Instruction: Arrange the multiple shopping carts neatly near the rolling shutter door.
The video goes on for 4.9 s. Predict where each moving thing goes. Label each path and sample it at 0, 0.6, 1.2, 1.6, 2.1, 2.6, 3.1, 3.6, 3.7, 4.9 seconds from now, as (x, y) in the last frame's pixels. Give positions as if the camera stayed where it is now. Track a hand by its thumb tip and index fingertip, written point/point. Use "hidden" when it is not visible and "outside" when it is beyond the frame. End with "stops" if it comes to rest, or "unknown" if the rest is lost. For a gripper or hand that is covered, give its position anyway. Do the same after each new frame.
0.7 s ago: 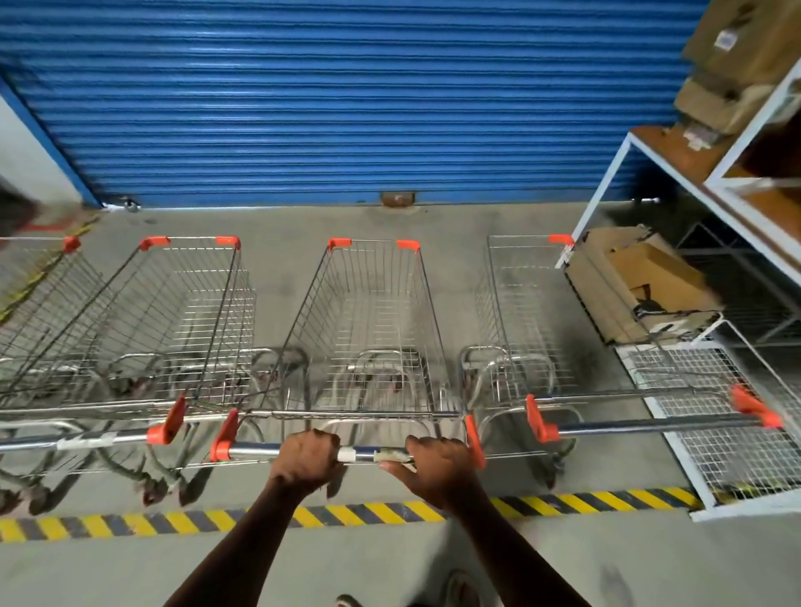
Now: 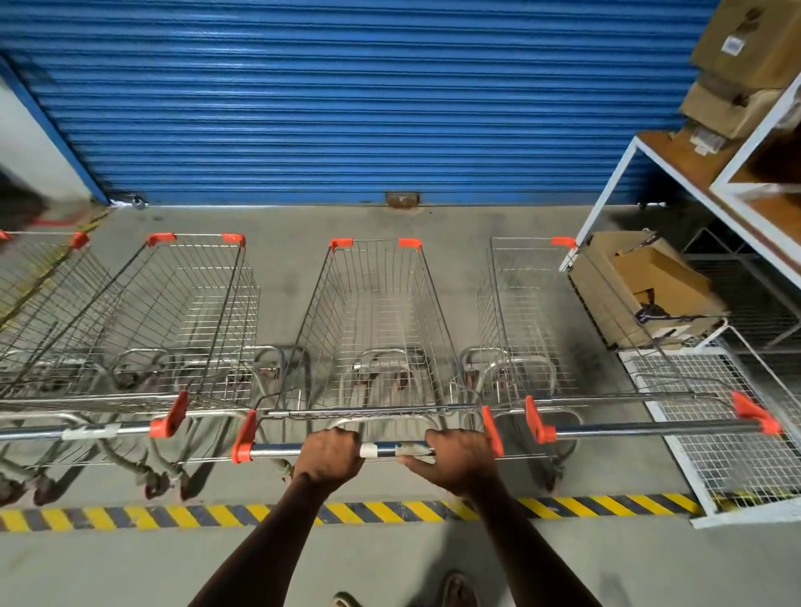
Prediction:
wire shopping cart with orange corners: (376, 350) (381, 353) (414, 346) stops
wire shopping cart with orange corners: (163, 340) (163, 340) (163, 340) (163, 340) (164, 347) (181, 352) (211, 343) (207, 342) (210, 343) (264, 339)
left hand: (358, 449)/(346, 448) (360, 457)/(346, 443) (248, 440)/(241, 418) (103, 413)/(107, 398) (16, 440)/(14, 430) (19, 465)/(18, 455) (53, 446)/(48, 439) (46, 446)/(46, 438) (32, 453)/(36, 438) outside
right hand: (404, 456)/(439, 449) (402, 452)/(435, 458) (286, 392)/(294, 397) (122, 427)/(122, 415) (44, 442)/(87, 430) (22, 468)/(83, 449) (62, 453)/(113, 437) (60, 448)/(116, 428) (61, 446)/(117, 435) outside

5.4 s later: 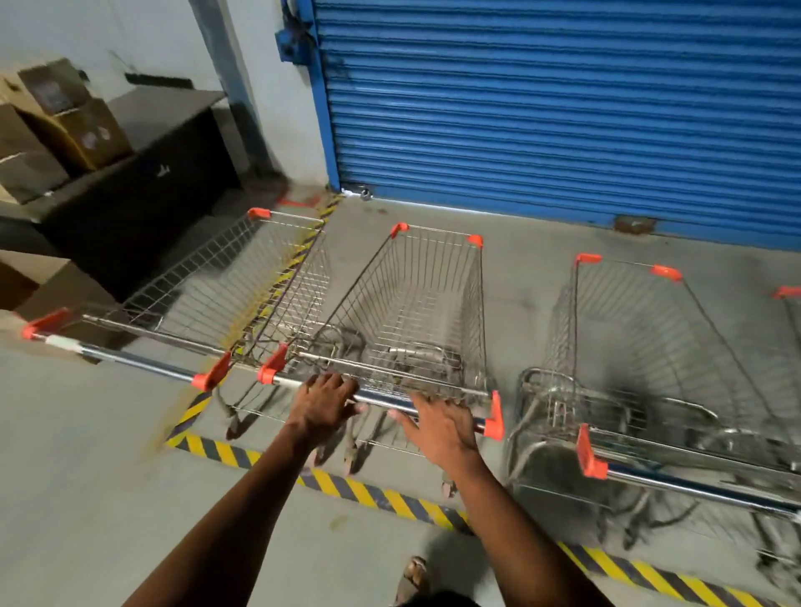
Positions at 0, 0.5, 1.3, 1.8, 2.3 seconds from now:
wire shopping cart with orange corners: (411, 328) (426, 338) (442, 341) (429, 340) (429, 340)
wire shopping cart with one orange corner: (225, 300) (225, 300) (225, 300) (197, 296) (204, 298)
left hand: (368, 401)/(353, 392) (388, 426)/(369, 420) (364, 401)/(355, 390) (160, 367)/(163, 336) (97, 360)/(101, 359)
right hand: (393, 408)/(414, 396) (408, 433)/(440, 422) (397, 390)/(414, 395) (173, 356)/(182, 348) (122, 370)/(158, 369)

